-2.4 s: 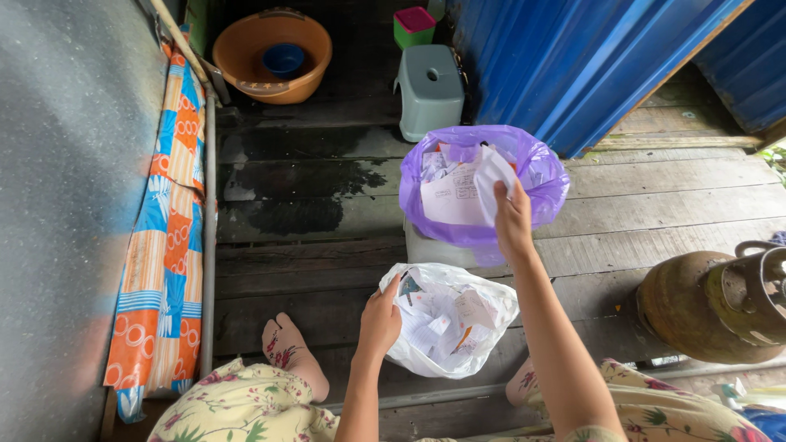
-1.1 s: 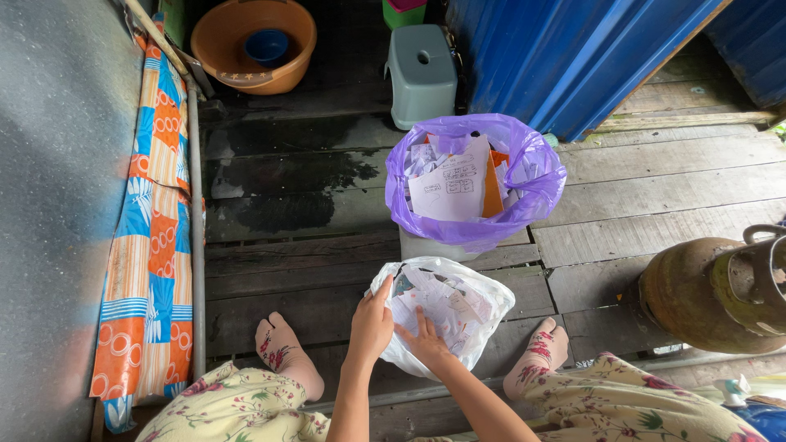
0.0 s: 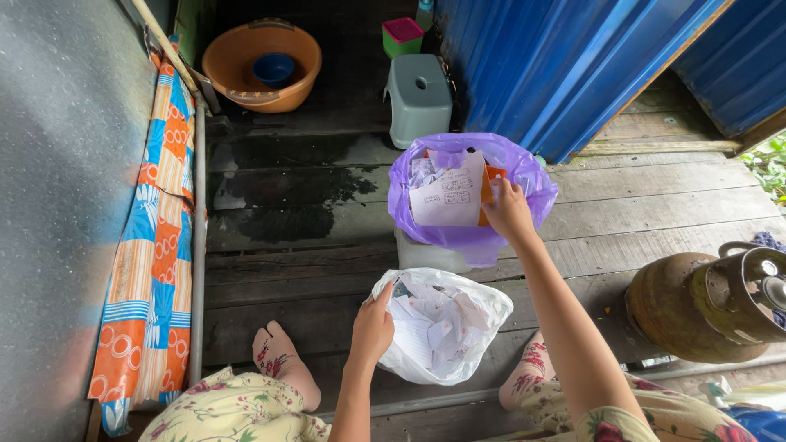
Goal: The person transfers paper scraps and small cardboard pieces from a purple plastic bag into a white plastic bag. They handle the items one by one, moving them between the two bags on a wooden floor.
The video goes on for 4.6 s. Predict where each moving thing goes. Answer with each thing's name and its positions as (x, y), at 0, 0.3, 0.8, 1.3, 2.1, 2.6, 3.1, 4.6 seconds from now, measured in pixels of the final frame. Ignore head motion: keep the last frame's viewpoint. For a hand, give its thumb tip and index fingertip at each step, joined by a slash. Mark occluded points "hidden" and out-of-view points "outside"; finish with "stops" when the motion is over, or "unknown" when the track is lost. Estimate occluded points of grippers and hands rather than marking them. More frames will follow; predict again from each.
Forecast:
white plastic bag: (440, 325) (440, 325) (440, 325) (434, 329) (436, 316) (426, 314) (431, 321) (437, 323)
written paper sheet with orange card: (454, 195) (452, 195) (474, 175) (453, 289) (423, 318) (418, 327) (413, 332) (418, 325)
right hand: (486, 205)/(496, 180) (475, 205)/(489, 185) (492, 191)/(494, 179) (479, 297)/(471, 292) (432, 324)/(423, 294) (404, 353)/(392, 330) (396, 350)/(393, 327) (485, 200)/(485, 183)

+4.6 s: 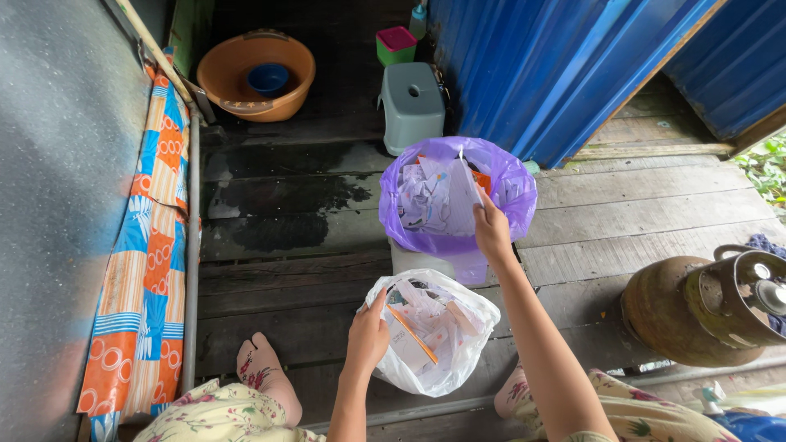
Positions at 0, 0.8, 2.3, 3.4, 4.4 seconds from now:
small torn lined paper: (464, 194) (424, 297) (425, 319) (431, 313) (431, 313)
right hand: (479, 208)/(479, 191) (453, 305)/(439, 293) (410, 370)/(388, 344) (438, 256)/(428, 238) (427, 235)/(424, 200)

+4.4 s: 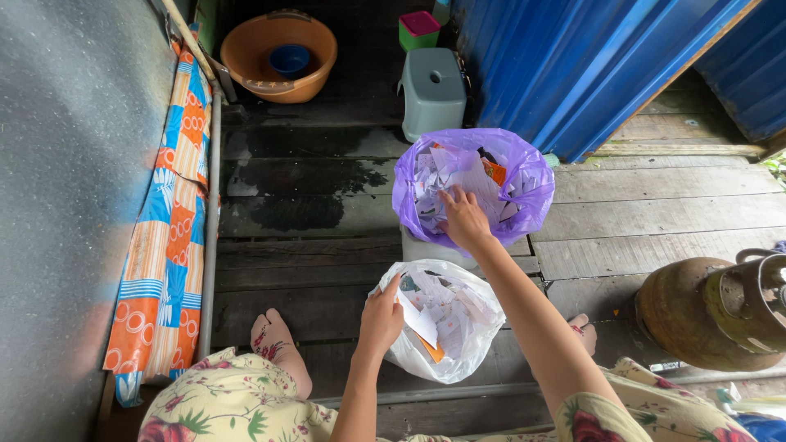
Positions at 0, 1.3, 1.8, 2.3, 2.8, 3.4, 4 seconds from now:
small white paper scraps: (436, 200) (445, 296) (434, 311) (440, 307) (440, 307) hidden hidden
green printed paper scrap: hidden hidden (425, 208) (425, 208) (425, 208) (427, 202) (446, 199)
right hand: (442, 227)/(441, 191) (455, 298)/(435, 285) (412, 358)/(394, 340) (403, 361)/(393, 343) (433, 271)/(420, 267) (426, 217)/(421, 194) (453, 209)/(447, 200)

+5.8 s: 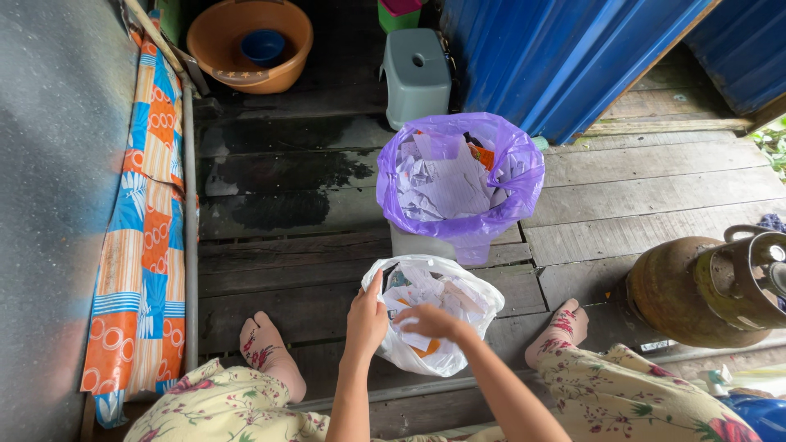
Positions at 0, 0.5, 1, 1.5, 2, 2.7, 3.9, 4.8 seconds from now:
torn white paper strip: hidden hidden (482, 191) (481, 193) (482, 191) (473, 161) (426, 313) (421, 284)
right hand: (404, 331)/(395, 324) (448, 214)/(453, 173) (443, 219)/(446, 184) (443, 215)/(447, 188) (451, 208)/(454, 200) (480, 201)/(479, 197) (409, 346)/(391, 325) (430, 246)/(427, 240)

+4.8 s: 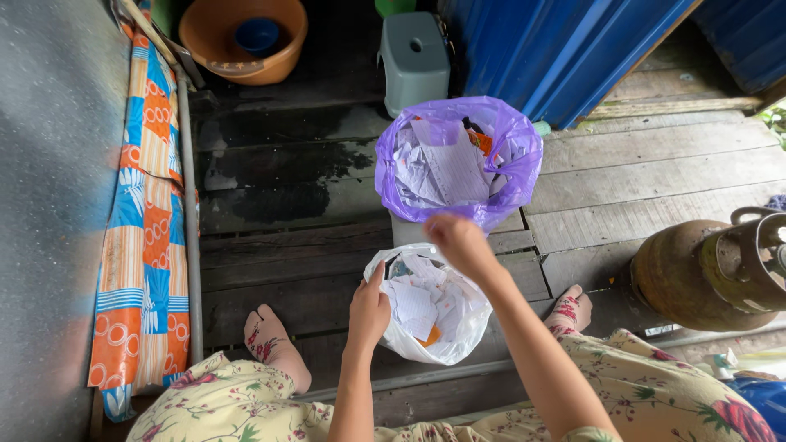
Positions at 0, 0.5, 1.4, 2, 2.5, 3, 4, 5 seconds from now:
large torn lined paper: (456, 169) (449, 158) (460, 123) (427, 241) (428, 292) (427, 296) (441, 300) (441, 300)
right hand: (432, 235)/(429, 228) (441, 200)/(462, 158) (470, 171)/(474, 166) (463, 264)/(455, 248) (409, 322)/(392, 298) (398, 318)/(395, 315) (425, 199)/(431, 151) (450, 171)/(445, 157)

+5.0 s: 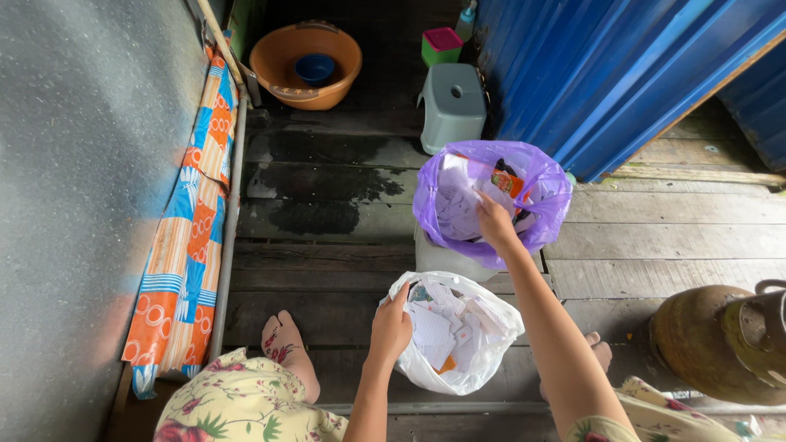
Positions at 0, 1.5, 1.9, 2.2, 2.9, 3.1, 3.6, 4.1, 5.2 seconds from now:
crumpled lined paper sheet: (464, 196) (522, 191) (459, 310) (447, 316) (448, 323) (448, 324) (449, 336) (449, 336) hidden
white paper piece with handwriting: hidden (451, 206) (451, 206) (451, 206) (451, 206) (451, 206) (451, 206) (457, 203) (440, 330)
right hand: (478, 206)/(474, 194) (532, 214)/(526, 208) (483, 312)/(477, 306) (432, 328)/(429, 306) (427, 350)/(409, 333) (429, 351)/(408, 332) (430, 301)/(427, 283) (461, 249)/(460, 220) (452, 330)/(444, 324)

